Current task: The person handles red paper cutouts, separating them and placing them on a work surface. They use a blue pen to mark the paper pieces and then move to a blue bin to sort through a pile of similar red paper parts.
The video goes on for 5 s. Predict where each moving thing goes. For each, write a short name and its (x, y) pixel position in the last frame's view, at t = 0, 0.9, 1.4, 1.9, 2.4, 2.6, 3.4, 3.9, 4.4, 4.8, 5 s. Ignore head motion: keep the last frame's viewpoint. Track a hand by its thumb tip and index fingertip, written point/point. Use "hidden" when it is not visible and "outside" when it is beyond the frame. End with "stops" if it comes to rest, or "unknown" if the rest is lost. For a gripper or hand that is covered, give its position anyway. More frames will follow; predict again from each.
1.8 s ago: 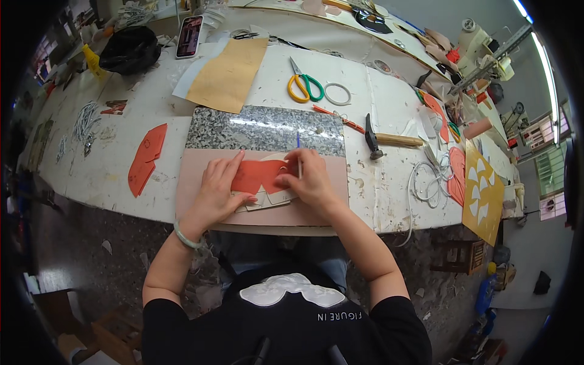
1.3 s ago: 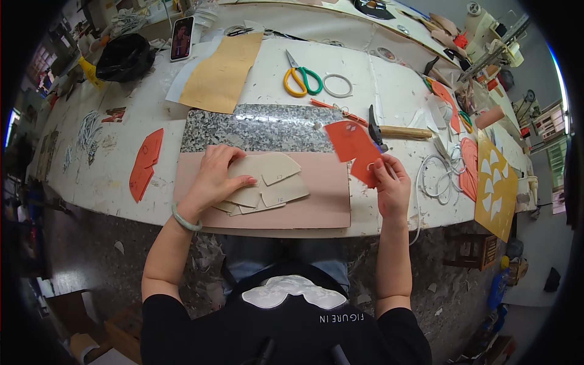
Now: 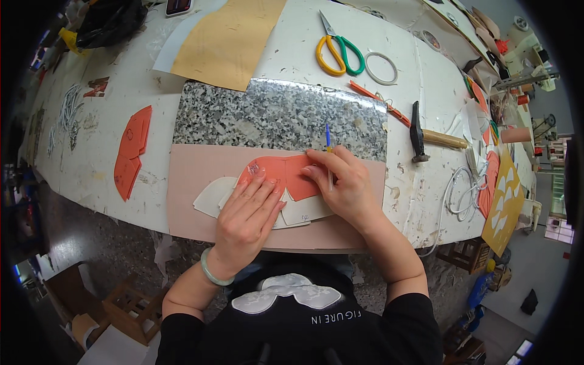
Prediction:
red paper template with paper clips: (283, 174) (286, 167) (289, 164) (285, 163) (278, 164) (276, 170) (283, 166) (285, 167) (280, 166) (285, 168) (285, 169)
blue pen: (328, 153) (349, 173) (338, 188) (339, 188) (345, 190) (346, 189) (342, 189) (341, 190) (341, 191) (358, 176) (351, 174)
left hand: (278, 205)/(278, 190) (274, 215)/(276, 198) (274, 219)/(274, 200) (275, 219)/(277, 200) (278, 218)/(271, 190) (274, 212)/(216, 162) (272, 216)/(267, 192) (271, 217)/(267, 195) (290, 228)/(303, 204) (310, 247)/(307, 204) (310, 246)/(307, 204)
right hand: (309, 170)/(312, 154) (332, 199)/(334, 180) (334, 201)/(327, 193) (337, 201)/(328, 194) (337, 200)/(331, 195) (337, 198)/(331, 194) (336, 199)/(328, 192) (335, 200)/(329, 194) (334, 200)/(327, 191) (342, 182)/(341, 167) (333, 178)/(335, 170)

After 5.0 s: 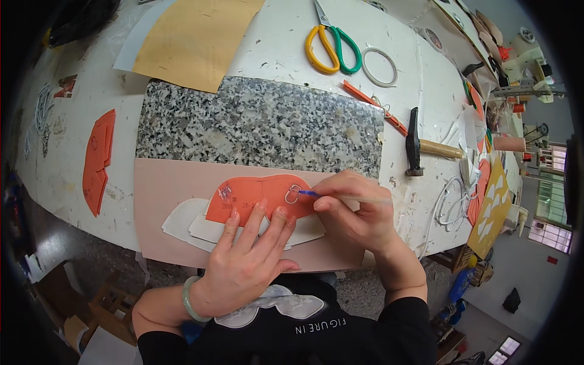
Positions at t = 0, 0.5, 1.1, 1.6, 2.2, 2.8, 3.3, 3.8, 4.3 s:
red paper template with paper clips: (261, 197) (242, 207) (260, 204) (381, 175) (381, 175) (381, 175) (381, 175) (365, 162) (401, 173)
blue pen: (339, 196) (335, 189) (340, 191) (313, 177) (421, 222) (383, 176) (331, 226) (385, 166) (431, 190)
beige notched cutout: (259, 228) (259, 228) (259, 228) (268, 212) (378, 206) (218, 129) (211, 128) stops
beige notched cutout: hidden hidden hidden hidden hidden (247, 211) (255, 217) (202, 128) (259, 138)
cream notched cutout: hidden hidden hidden hidden (279, 224) (288, 227) (278, 236) (311, 215) (311, 215)
small stack of beige cutouts: (182, 221) (182, 221) (215, 234) (243, 244) (231, 215) (190, 154) (161, 164) stops
left hand: (291, 269)/(287, 225) (295, 262)/(291, 221) (258, 244)/(222, 170) (246, 239)/(236, 181) (230, 238)/(210, 210) (209, 194)/(189, 160) (247, 249)/(234, 222) (166, 147)/(166, 118) (226, 187)/(229, 166)
right hand: (318, 200)/(321, 191) (314, 196)/(312, 178) (310, 197)/(325, 179) (301, 213)/(308, 185) (395, 222)/(410, 219) (351, 180)/(372, 163) (310, 237)/(321, 228) (349, 176)/(380, 154) (412, 180)/(420, 175)

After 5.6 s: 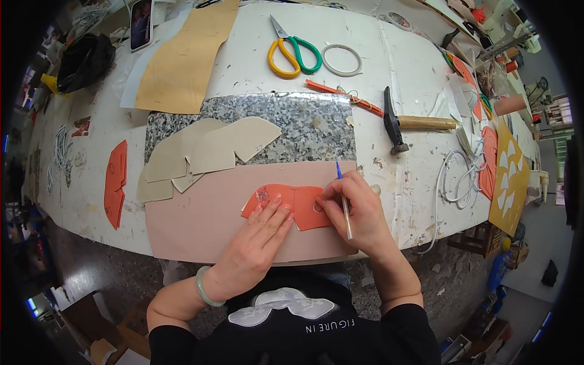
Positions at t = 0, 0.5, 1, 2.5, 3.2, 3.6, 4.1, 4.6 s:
red paper template with paper clips: (292, 204) (293, 203) (292, 209) (294, 217) (301, 208) (295, 222) (279, 234) (261, 223)
blue pen: (344, 199) (344, 235) (348, 237) (350, 237) (349, 207) (355, 209) (344, 231) (337, 193)
stack of red paper templates: (114, 183) (114, 183) (114, 183) (114, 183) (114, 183) (123, 172) (122, 170) (137, 173)
left hand: (272, 243)/(289, 216) (271, 245)/(288, 221) (273, 248)/(288, 224) (277, 242)/(282, 225) (265, 239)/(261, 215) (126, 182)/(106, 176) (127, 181)/(110, 173) (134, 188)/(132, 172)
right hand: (327, 202)/(331, 196) (333, 234)/(328, 227) (334, 238)/(329, 234) (332, 237)/(330, 234) (320, 227)/(335, 214) (330, 227)/(339, 225) (317, 243)/(326, 237) (302, 214)/(306, 195)

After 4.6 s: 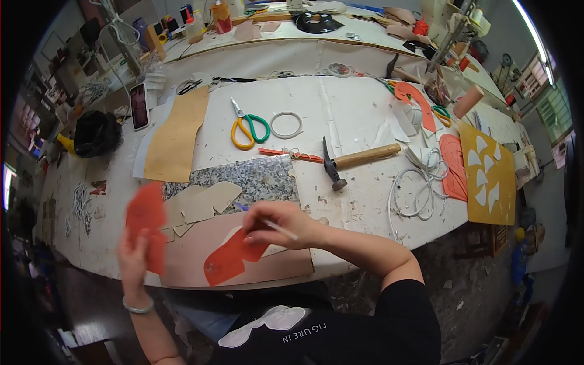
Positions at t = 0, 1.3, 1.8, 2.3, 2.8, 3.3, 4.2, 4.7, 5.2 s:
red paper template with paper clips: (234, 255) (136, 235) (136, 235) hidden hidden hidden hidden hidden hidden
blue pen: (272, 224) (156, 193) (125, 312) hidden hidden hidden hidden hidden hidden
stack of red paper templates: (147, 224) (132, 253) (132, 253) hidden hidden hidden hidden hidden hidden
narrow tied bundle of red templates: (292, 155) (130, 213) hidden hidden hidden hidden hidden hidden hidden
left hand: (146, 233)/(143, 223) (118, 267)/(115, 264) (206, 330)/(201, 327) outside/(245, 358) outside outside (477, 321)/(474, 320) outside outside
right hand: (249, 240)/(251, 228) (146, 200)/(140, 196) (136, 318)/(129, 319) outside/(166, 358) (170, 355)/(167, 348) outside outside outside outside

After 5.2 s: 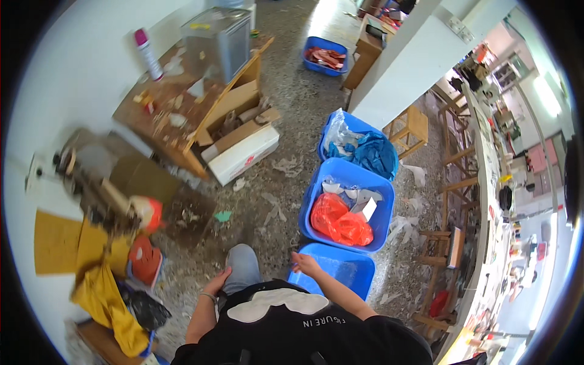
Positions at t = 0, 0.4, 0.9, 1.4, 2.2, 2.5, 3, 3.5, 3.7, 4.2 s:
left hand: (230, 270)/(227, 271) (249, 166)/(242, 183) (293, 84)/(290, 100) (301, 47)/(290, 52) (320, 45)/(318, 48) (321, 41)/(320, 45) (320, 44)/(318, 47) (320, 47)/(319, 50) (321, 49)/(320, 52) (297, 21)/(295, 25)
right hand: (294, 254)/(293, 263) (335, 190)/(335, 205) (350, 116)/(351, 120) (326, 48)/(327, 53) (316, 55)/(316, 56) (315, 57)/(316, 54) (327, 50)/(322, 46) (336, 49)/(331, 46) stops

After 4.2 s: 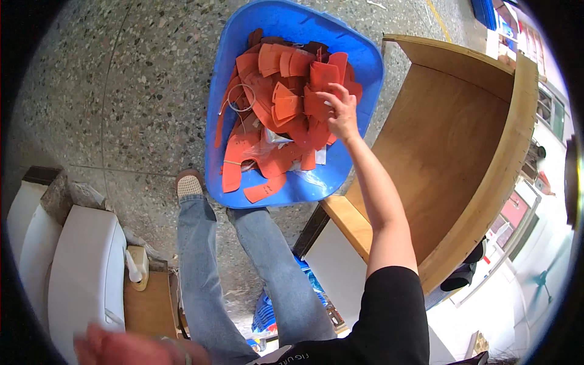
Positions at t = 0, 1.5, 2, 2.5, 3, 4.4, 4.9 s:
taped bundle of red cutouts: (315, 91) (311, 136) (256, 179) (257, 178) (248, 188) (253, 185) (258, 191)
bundle of red horseshoe cutouts: hidden hidden (303, 130) (305, 166) (252, 178) (257, 175) (273, 184)
bundle of large red horseshoe cutouts: hidden (324, 101) (324, 101) (324, 101) (313, 104) (328, 99) (279, 182)
left hand: (115, 281)/(115, 239) (272, 218)/(269, 210) (265, 206)/(257, 195) (259, 199)/(252, 193) (248, 194)/(231, 192) (247, 197)/(241, 190) (250, 211)/(245, 198)
right hand: (333, 114)/(319, 96) (299, 161)/(317, 154) (284, 167)/(289, 156) (303, 179)/(311, 179) (258, 139)/(290, 106) (339, 163)/(338, 142) (264, 238)/(264, 227)

